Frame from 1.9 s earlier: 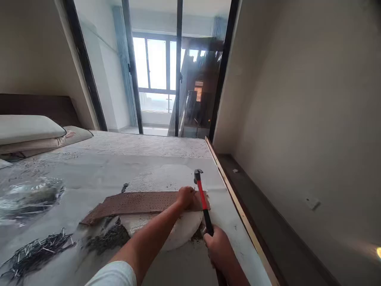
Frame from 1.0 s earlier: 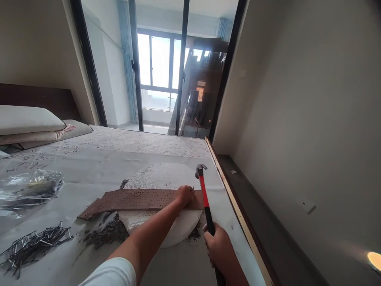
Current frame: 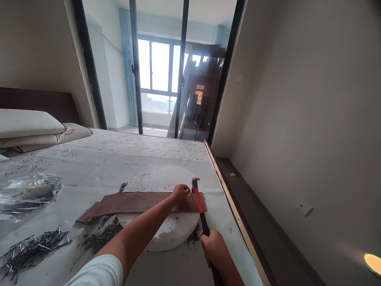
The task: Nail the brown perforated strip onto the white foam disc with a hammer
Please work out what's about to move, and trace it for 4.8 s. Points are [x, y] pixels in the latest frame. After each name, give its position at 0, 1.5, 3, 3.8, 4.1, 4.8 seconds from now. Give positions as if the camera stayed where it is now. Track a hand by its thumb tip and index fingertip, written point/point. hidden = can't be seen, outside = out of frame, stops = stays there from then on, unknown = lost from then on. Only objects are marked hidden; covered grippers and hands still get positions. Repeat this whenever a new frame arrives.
red and black claw hammer: [201, 211] [212, 248] [208, 207] [205, 204] [205, 205] [204, 207]
left hand: [188, 190]/[190, 193] outside [195, 190]/[195, 193] [195, 193]/[194, 197] stops
right hand: [200, 237]/[199, 237] [202, 257]/[204, 256] [205, 233]/[204, 232] [202, 231]/[201, 231] [201, 232]/[201, 232] [200, 233]/[202, 234]

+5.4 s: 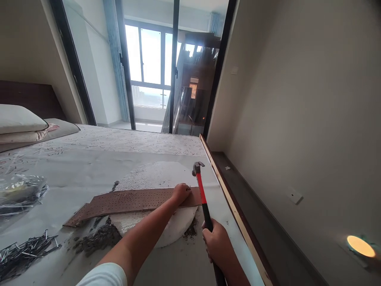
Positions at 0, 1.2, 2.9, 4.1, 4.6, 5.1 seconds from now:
red and black claw hammer: [204, 202] [188, 217] [172, 285] stops
left hand: [190, 192]/[190, 194] [142, 194]/[143, 200] [149, 250]/[157, 248] [150, 258]/[161, 234] stops
right hand: [202, 230]/[202, 232] [196, 249]/[193, 247] [196, 201]/[194, 206] [195, 207]/[192, 206] unknown

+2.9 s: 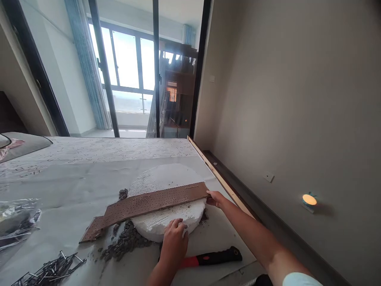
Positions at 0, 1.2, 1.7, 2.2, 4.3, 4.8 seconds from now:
left hand: [183, 231]/[188, 230] [183, 239]/[186, 220] [183, 235]/[186, 218] [184, 237]/[186, 220] [178, 220]/[175, 216] [178, 219]/[175, 216]

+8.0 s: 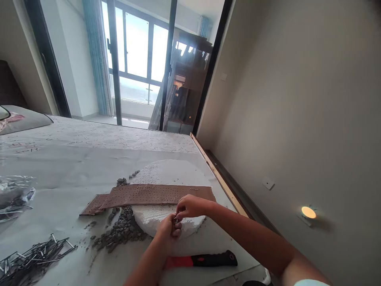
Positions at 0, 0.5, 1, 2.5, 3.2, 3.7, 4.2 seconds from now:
handful of metal nails: [175, 224] [175, 222] [174, 223] hidden [177, 214] [176, 225] hidden
right hand: [179, 213]/[180, 212] [200, 190]/[199, 191] [199, 189]/[199, 189] [196, 189]/[195, 190] [199, 182]/[199, 180] [197, 189]/[198, 190] [197, 183]/[195, 185]

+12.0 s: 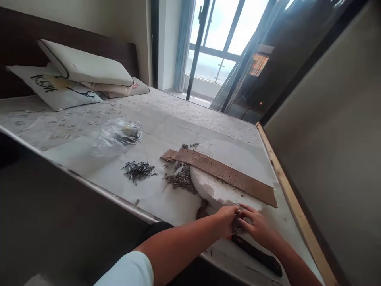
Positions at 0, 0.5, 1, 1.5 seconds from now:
red and black claw hammer: [237, 240] [237, 240] [237, 240] [230, 223]

